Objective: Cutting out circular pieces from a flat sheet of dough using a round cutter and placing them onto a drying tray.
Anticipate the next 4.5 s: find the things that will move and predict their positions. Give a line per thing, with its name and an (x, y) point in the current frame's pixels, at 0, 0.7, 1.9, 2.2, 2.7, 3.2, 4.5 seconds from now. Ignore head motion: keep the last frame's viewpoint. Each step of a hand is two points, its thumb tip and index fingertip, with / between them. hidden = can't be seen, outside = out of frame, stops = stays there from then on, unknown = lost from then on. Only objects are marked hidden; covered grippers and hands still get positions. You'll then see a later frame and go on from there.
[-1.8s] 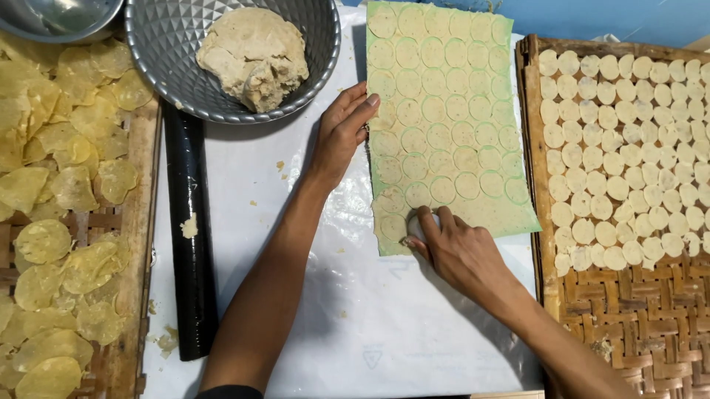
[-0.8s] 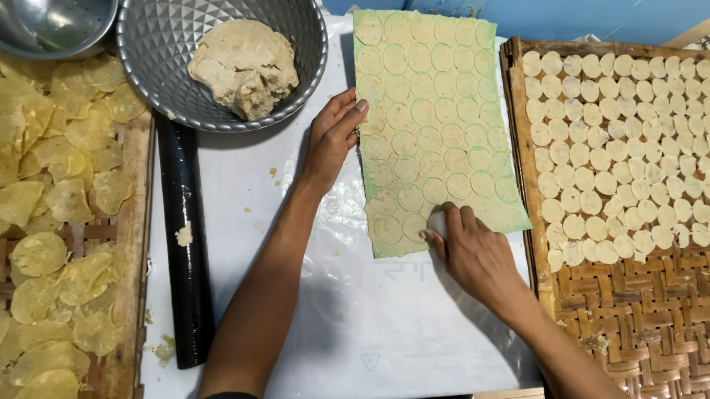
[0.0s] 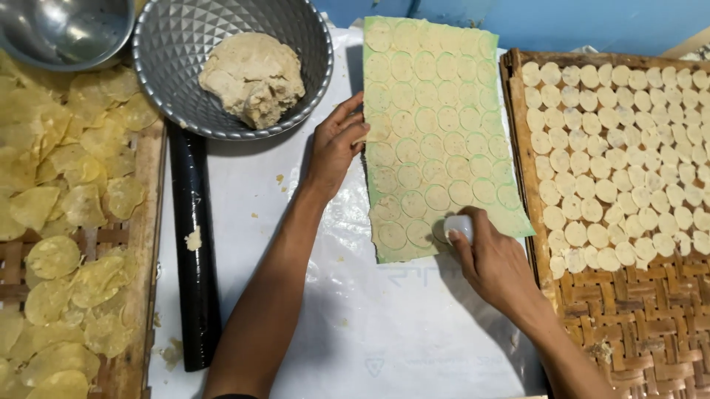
green sheet with rolled dough: (437, 137) (436, 135) (413, 130) stops
small white round cutter: (457, 228) (481, 229) (437, 214) (440, 218) (464, 217) (464, 213) (494, 220)
left hand: (366, 127)/(362, 93) (358, 132)/(355, 91) (341, 122)/(336, 91) (342, 121)/(337, 91) stops
right hand: (454, 233)/(462, 217) (474, 236)/(485, 218) (426, 224)/(446, 207) (429, 228)/(441, 213) (454, 228)/(466, 203) (452, 221)/(466, 208) (488, 232)/(496, 217)

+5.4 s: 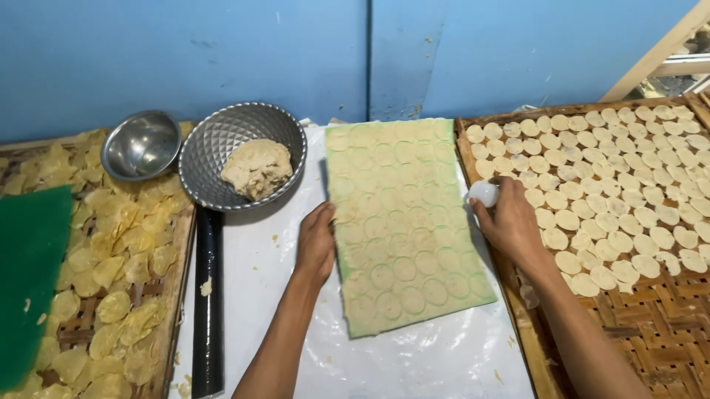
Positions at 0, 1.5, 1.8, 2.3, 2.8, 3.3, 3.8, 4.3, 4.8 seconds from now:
green sheet with rolled dough: (402, 222) (499, 341) (516, 361) (504, 365) (509, 368) (546, 352) (564, 350) (571, 341) (559, 341)
small white round cutter: (483, 195) (444, 202) stops
torn dough piece: hidden (573, 306) (582, 313) hidden hidden hidden hidden (661, 295) (672, 293)
round dough disc: hidden (543, 303) (551, 312) (538, 320) (544, 325) (581, 293) (605, 293) (607, 285) (594, 288)
round dough disc: hidden (515, 307) (526, 318) (514, 328) (519, 333) (553, 294) (576, 292) (578, 285) (566, 288)
round dough disc: hidden (508, 280) (516, 293) (501, 301) (508, 305) (545, 266) (570, 264) (572, 259) (559, 260)
round dough disc: hidden (487, 311) (500, 327) (488, 339) (494, 343) (526, 298) (547, 292) (550, 286) (536, 288)
round dough disc: hidden (502, 343) (517, 358) (509, 371) (513, 374) (531, 328) (551, 321) (553, 314) (540, 316)
round dough disc: hidden (528, 336) (543, 348) (534, 357) (539, 363) (561, 324) (582, 321) (584, 312) (569, 315)
left hand: (335, 205)/(342, 199) (424, 305)/(451, 298) (448, 337)/(482, 333) (460, 378)/(451, 346) (467, 379)/(457, 344) (501, 358)/(491, 327) (519, 340)/(511, 315) (497, 331)/(495, 337) (492, 330)/(496, 318)
right hand: (475, 203)/(495, 181) (624, 375)/(608, 358) (633, 370)/(625, 353) (576, 301)/(571, 283) (557, 300)/(561, 292) (615, 298)/(637, 287) (631, 296)/(634, 293) (680, 298)/(673, 291) (692, 301)/(688, 287)

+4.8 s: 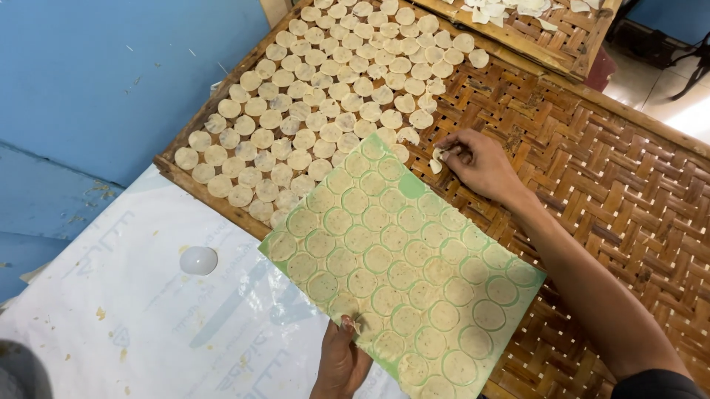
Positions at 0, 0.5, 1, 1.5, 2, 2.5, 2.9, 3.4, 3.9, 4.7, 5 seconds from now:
torn dough piece: (436, 162) (437, 157) (448, 132) (414, 184) (406, 181) (403, 189) hidden hidden hidden (411, 183) (407, 181)
round dough disc: (393, 201) (391, 202) (389, 204) (393, 208) (390, 208) (383, 212) (383, 213) (386, 210) (378, 215) (458, 96) (485, 64)
right hand: (449, 159)/(441, 148) (442, 154)/(438, 137) (457, 129)/(455, 125) (425, 180)/(411, 177) (416, 185)/(412, 172) (413, 195)/(408, 182) (401, 210)/(402, 202) (396, 206)/(399, 204) (400, 205)/(398, 199) (473, 94)/(469, 89) (495, 65)/(497, 60)

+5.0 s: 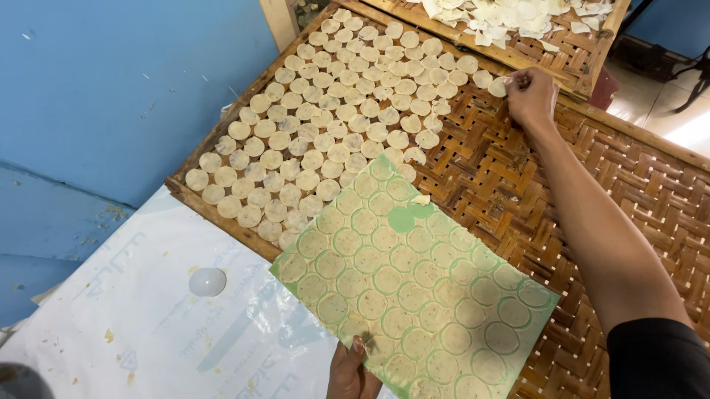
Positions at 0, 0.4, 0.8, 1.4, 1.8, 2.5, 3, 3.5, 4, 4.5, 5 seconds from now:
green sheet with rolled dough: (413, 284) (416, 285) (417, 282) (403, 286) (398, 283) (406, 285) (414, 284) (415, 284) (421, 287) (424, 293) (423, 297)
round dough disc: (386, 238) (390, 239) (391, 235) (390, 235) (392, 233) (430, 188) (520, 98) (519, 94) (521, 106) stops
round dough disc: (364, 221) (367, 222) (370, 218) (371, 220) (374, 218) (366, 216) (369, 218) (369, 215) (372, 220) (375, 227) (375, 231)
round dough disc: (368, 259) (372, 260) (374, 256) (368, 255) (367, 252) (370, 253) (373, 256) (373, 254) (379, 257) (384, 262) (382, 263)
round dough disc: (387, 279) (391, 280) (392, 276) (389, 274) (387, 272) (388, 273) (393, 276) (393, 274) (397, 277) (402, 281) (401, 284)
left hand: (361, 338)/(356, 305) (363, 336)/(360, 302) (366, 334)/(363, 299) (362, 329)/(364, 289) (358, 328)/(364, 292) (363, 331)/(366, 296) (368, 333)/(366, 295) (368, 329)/(367, 295) (375, 333)/(371, 300) (379, 333)/(379, 300) (380, 334)/(379, 306)
right hand: (509, 85)/(510, 81) (512, 86)/(509, 83) (526, 94)/(523, 73) (391, 239)/(395, 224) (393, 227)/(395, 225) (441, 186)/(441, 177) (531, 93)/(536, 93) (532, 85)/(534, 85) (453, 167)/(450, 169) (389, 238)/(385, 213) (384, 226)/(388, 216)

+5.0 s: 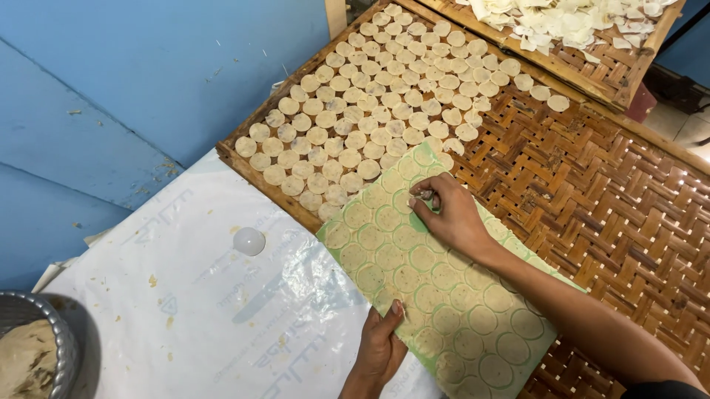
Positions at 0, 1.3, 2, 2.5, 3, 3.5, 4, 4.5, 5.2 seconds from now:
green sheet with rolled dough: (444, 272) (437, 261) (439, 257) (441, 269) (443, 273) (443, 271) (437, 256) (436, 255) (441, 268)
round dough disc: (405, 202) (546, 106) (574, 90) stops
round dough disc: (406, 237) (401, 224) (403, 221) (402, 234) (402, 240) (419, 220) (560, 112) (587, 99) (592, 104)
round dough disc: (423, 258) (422, 243) (423, 238) (420, 252) (418, 260) (418, 256) (422, 241) (422, 235) (420, 252)
left hand: (401, 301)/(400, 278) (386, 291)/(391, 262) (388, 288)/(390, 259) (393, 301)/(394, 272) (398, 304)/(400, 277) (396, 302)/(397, 272) (390, 287)/(392, 259) (387, 284)/(390, 256) (398, 298)/(401, 270)
right hand: (411, 201)/(415, 193) (551, 109)/(552, 103) (582, 88)/(586, 82) (432, 226)/(425, 210) (410, 238)/(413, 234) (435, 222)/(433, 214) (570, 114)/(574, 109) (599, 100)/(597, 95) (504, 167)/(501, 160)

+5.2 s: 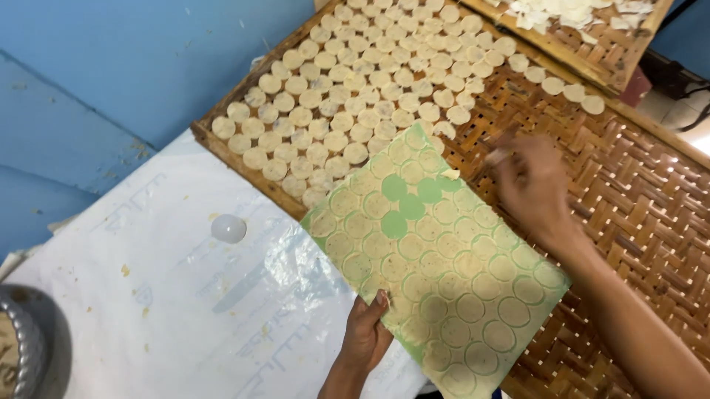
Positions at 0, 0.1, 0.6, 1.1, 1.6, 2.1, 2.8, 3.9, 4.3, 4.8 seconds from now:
green sheet with rolled dough: (430, 260) (431, 260) (432, 262) (427, 257) (428, 253) (427, 250) (433, 257) (428, 257) (425, 250) (424, 243)
torn dough piece: (451, 174) (450, 174) (452, 178) (449, 169) (454, 165) (452, 162) (452, 170) (451, 170) (453, 163) (451, 158)
round dough disc: (412, 246) (411, 247) (410, 251) (455, 201) (604, 101) (607, 95) (615, 93) stops
round dough disc: (428, 228) (428, 228) (427, 226) (425, 225) (429, 221) (428, 219) hidden (450, 210) (578, 124) (624, 100)
left hand: (386, 291)/(389, 261) (387, 295)/(386, 263) (389, 295)/(393, 269) (381, 292)/(379, 258) (378, 288)/(382, 256) (377, 286)/(380, 253) (373, 286)/(389, 258) (369, 286)/(384, 262) (367, 280)/(382, 251) (364, 275)/(379, 250)
right hand: (499, 157)/(496, 150) (427, 235)/(411, 217) (411, 248)/(411, 241) (465, 195)/(462, 187) (615, 99)/(623, 92) (619, 93)/(622, 94) (426, 242)/(414, 224) (473, 212)/(464, 195) (592, 123)/(594, 119) (638, 98)/(640, 97)

